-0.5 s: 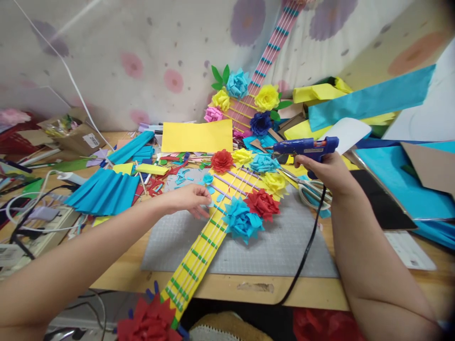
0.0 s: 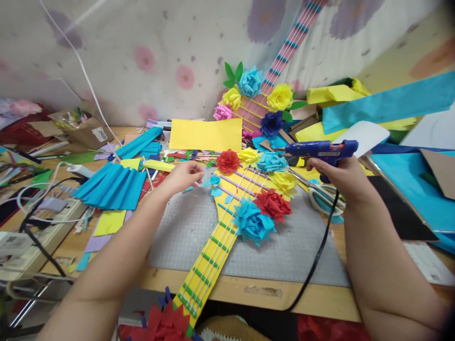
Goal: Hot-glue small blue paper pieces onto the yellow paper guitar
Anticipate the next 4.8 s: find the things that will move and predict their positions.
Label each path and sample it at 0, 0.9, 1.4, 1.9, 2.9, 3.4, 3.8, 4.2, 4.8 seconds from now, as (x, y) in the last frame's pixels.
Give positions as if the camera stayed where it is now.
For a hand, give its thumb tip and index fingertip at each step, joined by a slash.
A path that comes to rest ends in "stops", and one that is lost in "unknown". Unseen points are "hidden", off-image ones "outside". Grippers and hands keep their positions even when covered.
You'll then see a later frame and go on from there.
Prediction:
blue hot glue gun: (321, 151) (321, 150) (321, 150) (321, 150) (311, 153) (294, 158) (294, 158) (296, 157) (298, 157)
left hand: (205, 175)/(202, 174) (207, 178)/(207, 179) (211, 179)/(210, 180) (211, 164)/(212, 176) (209, 173)/(201, 177) (200, 187)/(198, 189) (206, 182)/(202, 181) (204, 182)/(200, 184) (200, 183)/(196, 184)
right hand: (306, 160)/(311, 167) (303, 160)/(310, 166) (304, 160)/(310, 166) (304, 159)/(309, 165) (297, 162)/(303, 168) (284, 168)/(289, 169) (284, 168)/(288, 169) (286, 167)/(290, 170) (288, 168)/(292, 171)

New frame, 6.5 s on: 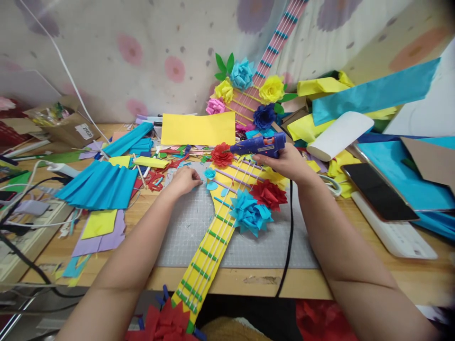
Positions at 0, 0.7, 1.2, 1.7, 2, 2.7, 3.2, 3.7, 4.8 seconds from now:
blue hot glue gun: (259, 146) (252, 150) (246, 155) (242, 160) (242, 161) (241, 161) (241, 162) hidden (263, 145)
small blue paper piece: (200, 180) (197, 168) (205, 166) (210, 164) (208, 165) (209, 166) (209, 165) (204, 164) (203, 159)
left hand: (201, 181)/(198, 184) (199, 164)/(197, 165) (205, 170)/(204, 166) (210, 173)/(206, 165) (210, 173)/(205, 164) (212, 174)/(207, 165) (211, 174)/(205, 164) (208, 168)/(201, 165) (197, 167)/(201, 163)
right hand: (251, 159)/(254, 158) (246, 162)/(244, 155) (240, 166)/(239, 161) (237, 171)/(238, 166) stops

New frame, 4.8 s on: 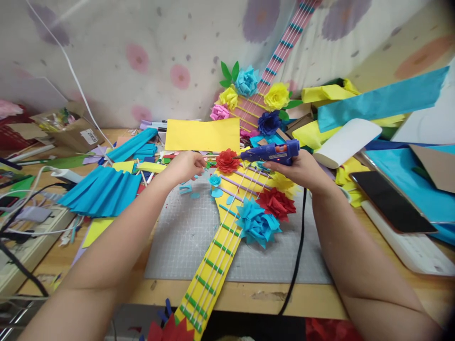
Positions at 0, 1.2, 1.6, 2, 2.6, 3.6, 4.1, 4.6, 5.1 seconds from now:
blue hot glue gun: (271, 152) (274, 150) (275, 149) (277, 148) (276, 147) (277, 147) (269, 152) (268, 152) (250, 177)
small blue paper piece: (185, 191) (185, 191) (185, 191) (185, 191) (185, 191) hidden hidden (189, 189) (220, 196)
left hand: (202, 173)/(206, 169) (219, 153)/(213, 173) (218, 151)/(213, 172) (219, 151)/(216, 170) (222, 155)/(219, 171) (195, 190)/(191, 187) (193, 194)/(194, 198) (192, 189)/(192, 187) (218, 194)/(211, 192)
right hand: (263, 165)/(261, 159) (265, 162)/(266, 159) (266, 161)/(266, 156) (268, 161)/(269, 157) (268, 160)/(270, 157) (268, 161)/(269, 156) (263, 164)/(267, 164) (263, 166)/(260, 160) (249, 191)/(245, 184)

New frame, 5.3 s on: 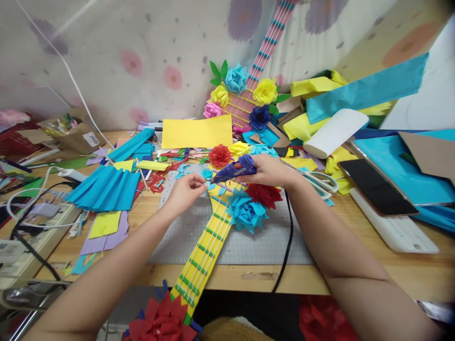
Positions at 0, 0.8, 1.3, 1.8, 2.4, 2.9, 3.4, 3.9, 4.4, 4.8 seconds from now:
blue hot glue gun: (237, 169) (236, 168) hidden hidden (256, 149) (258, 149) stops
left hand: (209, 186)/(205, 184) (210, 188)/(201, 182) (210, 186)/(199, 183) (208, 185)/(194, 182) (208, 185)/(192, 182) (210, 184)/(196, 180) (208, 183)/(195, 179) (210, 182)/(198, 178) (204, 181)/(197, 177) (208, 183)/(195, 174)

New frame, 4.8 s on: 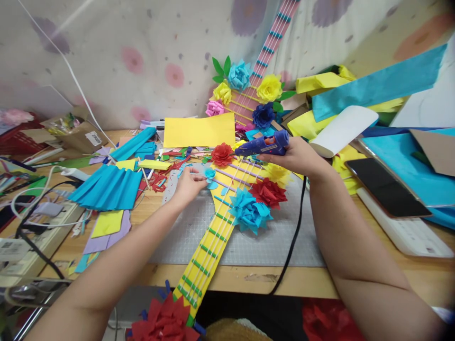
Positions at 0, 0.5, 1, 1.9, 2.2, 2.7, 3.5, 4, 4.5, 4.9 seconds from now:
left hand: (210, 183)/(198, 173) (211, 183)/(198, 172) (212, 181)/(198, 171) (211, 177)/(215, 179) (211, 175)/(214, 177) (210, 177)/(216, 167) (207, 178)/(214, 165) (194, 174)/(192, 176) (193, 191)/(191, 188) (193, 189)/(190, 190)

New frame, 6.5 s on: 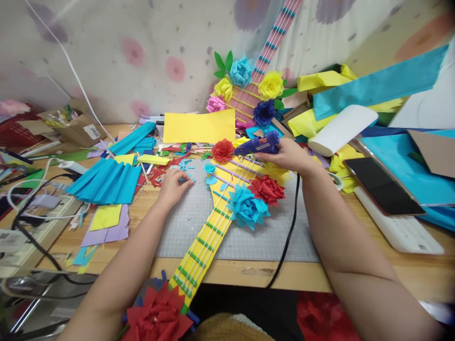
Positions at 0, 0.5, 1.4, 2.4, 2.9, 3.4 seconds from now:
blue hot glue gun: (258, 146) (249, 154) (231, 168) (228, 170) stops
small blue paper piece: (183, 180) (180, 179) (203, 183) stops
left hand: (192, 181)/(189, 182) (192, 178)/(189, 173) (205, 181)/(198, 178) stops

